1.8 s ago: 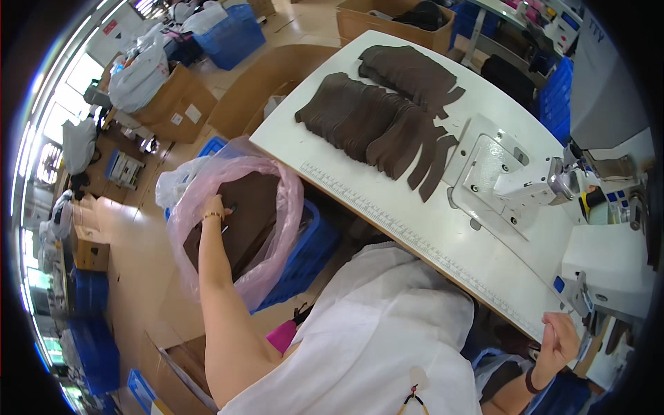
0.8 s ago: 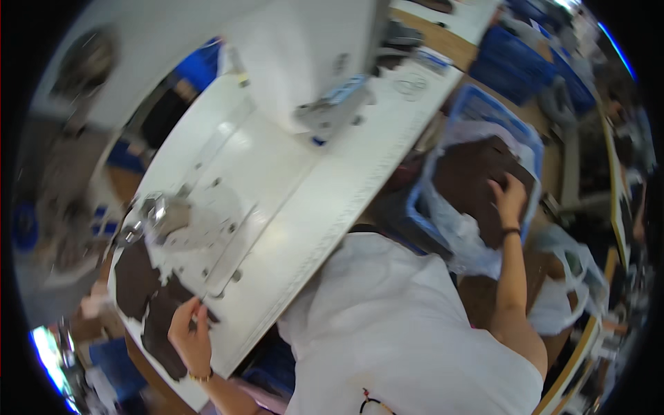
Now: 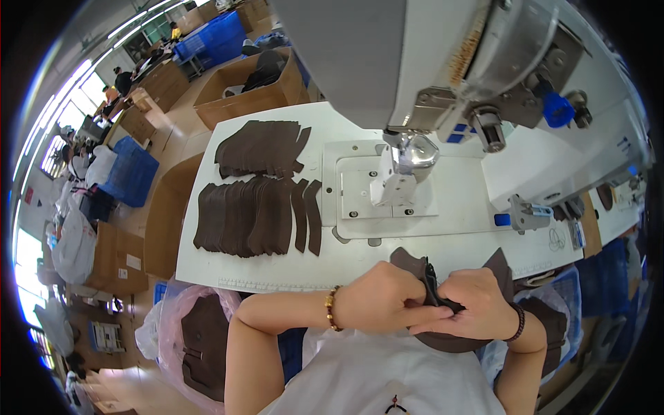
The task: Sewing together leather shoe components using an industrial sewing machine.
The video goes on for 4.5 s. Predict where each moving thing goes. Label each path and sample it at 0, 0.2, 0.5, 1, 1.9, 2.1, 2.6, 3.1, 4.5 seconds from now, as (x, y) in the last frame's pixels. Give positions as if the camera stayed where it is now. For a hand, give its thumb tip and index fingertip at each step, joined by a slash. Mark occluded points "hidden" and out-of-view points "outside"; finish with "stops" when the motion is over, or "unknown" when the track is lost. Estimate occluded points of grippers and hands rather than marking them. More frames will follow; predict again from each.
brown leather shoe upper with badge and strap: (451, 301) (434, 310) (413, 288) (388, 268) (399, 264) (405, 260) (422, 245) (423, 236) (425, 234)
curved brown leather strip: (302, 141) (302, 141) (302, 141) (302, 141) (302, 141) (302, 141) hidden hidden (300, 215)
left hand: (440, 324)/(405, 309) (417, 287)/(395, 295) (393, 253)/(388, 253) (405, 246)/(409, 236) (386, 224)/(392, 228) (392, 238)/(401, 224) (406, 199)/(404, 195) (406, 183)/(393, 186) (345, 179)/(339, 165)
right hand: (416, 327)/(444, 303) (416, 311)/(437, 290) (425, 300)/(445, 277) (420, 259)/(413, 235) (399, 285)/(408, 238) (400, 261)/(413, 224) (427, 193)/(441, 172) (436, 188)/(434, 173) (424, 193)/(414, 180)

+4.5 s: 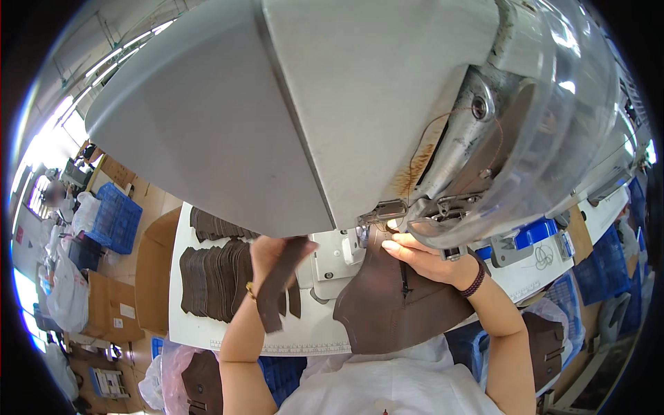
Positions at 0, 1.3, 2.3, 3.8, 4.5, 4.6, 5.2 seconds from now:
brown leather shoe upper with badge and strap: (399, 296) (410, 305) (409, 304) (408, 301) (417, 294) (410, 292) (406, 297)
curved brown leather strip: (276, 282) (351, 312) (343, 310) (344, 307) (345, 300) stops
left hand: (313, 248)/(306, 234) (359, 267)/(375, 253) (352, 259)/(368, 247) (353, 258)/(371, 238) stops
right hand: (396, 253)/(382, 244) (403, 265)/(396, 252) (396, 254)/(377, 241) (406, 251)/(394, 235) (448, 266)/(465, 231) (436, 277)/(456, 239) (420, 287)/(420, 273)

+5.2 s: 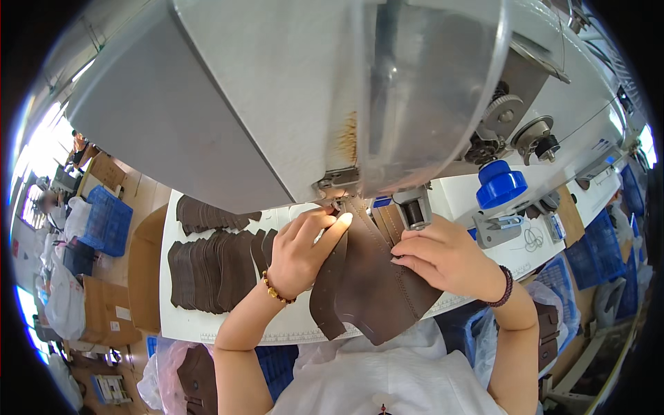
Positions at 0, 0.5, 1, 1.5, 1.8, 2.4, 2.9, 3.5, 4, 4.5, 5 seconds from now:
brown leather shoe upper with badge and strap: (386, 278) (383, 271) (380, 269) (380, 270) (381, 267) (379, 260) (380, 253) (385, 244) (377, 241) (374, 236) (372, 227)
curved brown leather strip: (327, 285) (323, 288) (325, 289) (331, 292) (331, 292) (329, 290) (331, 282) (335, 263) (340, 263) (343, 263) (346, 248)
left hand: (333, 242)/(348, 215) (334, 241)/(347, 218) (325, 265)/(342, 251) (332, 266)/(343, 252) (334, 263)/(341, 252) (332, 258)/(342, 250) (331, 244)/(340, 235) (335, 245)/(343, 222) (327, 270)/(340, 260) (332, 270)/(340, 263) (334, 247)/(342, 242)
right hand: (401, 268)/(400, 254) (392, 324)/(374, 304) (398, 304)/(384, 295) (394, 305)/(381, 300) (394, 304)/(380, 299) (392, 300)/(372, 292) (396, 286)/(376, 274) (395, 262)/(378, 249) (388, 273)/(377, 258) (393, 276)/(379, 257) (407, 247)/(375, 237)

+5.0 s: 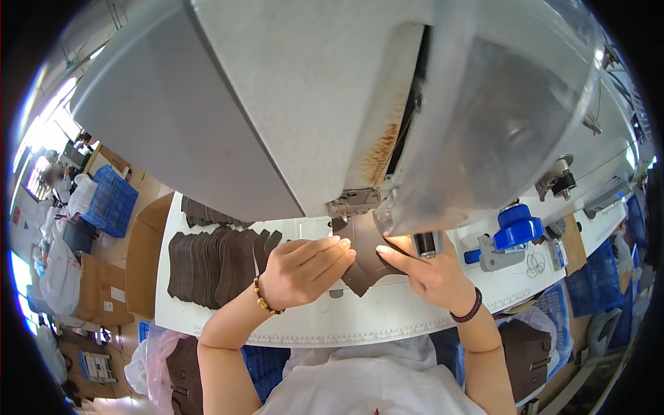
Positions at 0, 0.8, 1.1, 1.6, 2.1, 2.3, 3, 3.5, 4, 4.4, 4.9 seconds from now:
brown leather shoe upper with badge and strap: (379, 241) (375, 235) (375, 236) (373, 236) (365, 226) (364, 225) (394, 274) (400, 268) (399, 275) (407, 259) (421, 253)
curved brown leather strip: (351, 259) (344, 242) (345, 242) (345, 244) (347, 232) (350, 227) hidden hidden hidden hidden (392, 249)
left hand: (339, 257)/(347, 254) (353, 271)/(366, 261) (350, 271)/(365, 263) (353, 275)/(367, 265) (355, 254)/(365, 247) (352, 248)/(361, 243) (334, 244)/(349, 230) (328, 230)/(339, 225) (325, 233)/(336, 225) (333, 235)/(343, 231) (382, 301)/(395, 288)
right hand: (411, 264)/(380, 251) (387, 257)/(384, 249) (386, 259)/(382, 249) (395, 258)/(384, 250) (392, 248)/(391, 231) (390, 246)/(391, 230) (385, 254)/(380, 246) (386, 244)/(371, 231) (379, 253)/(380, 245) (408, 235)/(404, 220) (439, 287)/(437, 268)

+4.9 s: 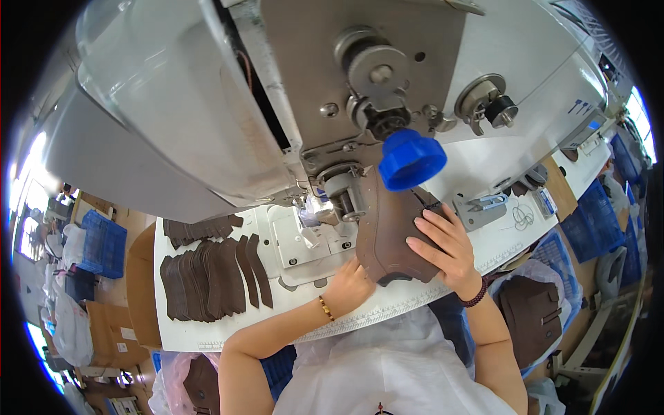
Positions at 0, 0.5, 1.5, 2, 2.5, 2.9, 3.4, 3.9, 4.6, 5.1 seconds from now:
brown leather shoe upper with badge and strap: (396, 226) (387, 260) (367, 237) (346, 272) (370, 255) (368, 259) (367, 258) (372, 258) (379, 242) (380, 242)
curved brown leather strip: (259, 270) (259, 270) (268, 274) (267, 278) (262, 265) (298, 274) (299, 264) (289, 264) (312, 249) (317, 251)
left hand: (370, 282)/(380, 267) (363, 333)/(386, 295) (263, 254)/(256, 253) (270, 264)/(257, 260) (263, 258)/(260, 236) (302, 246)/(308, 230) (303, 242)/(312, 229) (300, 243)/(311, 226) (308, 239)/(317, 215) (306, 236)/(314, 215)
right hand: (418, 257)/(411, 238) (420, 197)/(435, 163) (363, 195)/(373, 188) (339, 243)/(340, 226) (367, 209)/(367, 197) (360, 216)/(358, 200) (359, 217)/(354, 202) (363, 214)/(358, 201) (361, 193)/(353, 175) (356, 190)/(349, 170)

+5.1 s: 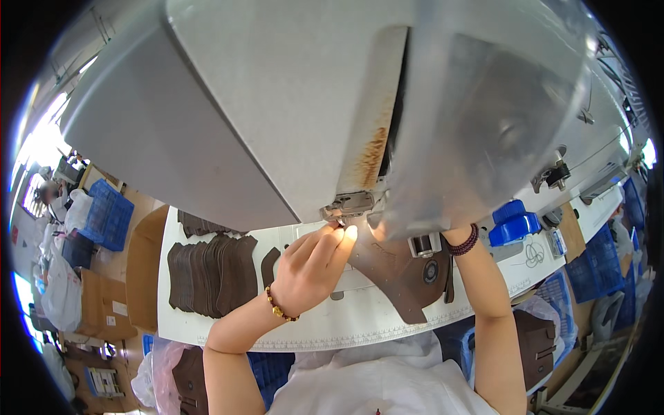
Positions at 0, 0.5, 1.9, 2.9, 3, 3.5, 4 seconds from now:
brown leather shoe upper with badge and strap: (407, 265) (408, 257) (407, 261) (386, 273) (389, 275) (388, 278) (389, 266)
curved brown leather strip: (386, 280) (317, 246) hidden (332, 289) (338, 275) (337, 244) hidden
left hand: (337, 250)/(350, 230) (338, 253)/(343, 229) (345, 258)/(357, 244) (337, 267)/(344, 254) (338, 272)/(346, 261) (336, 270)/(345, 263) (331, 254)/(344, 245)
right hand: (388, 209)/(384, 188) (397, 291)/(387, 270) (403, 301)/(400, 290) (409, 251)/(415, 220) (411, 249)/(411, 222) (413, 250)/(412, 229) (416, 231)/(415, 219)

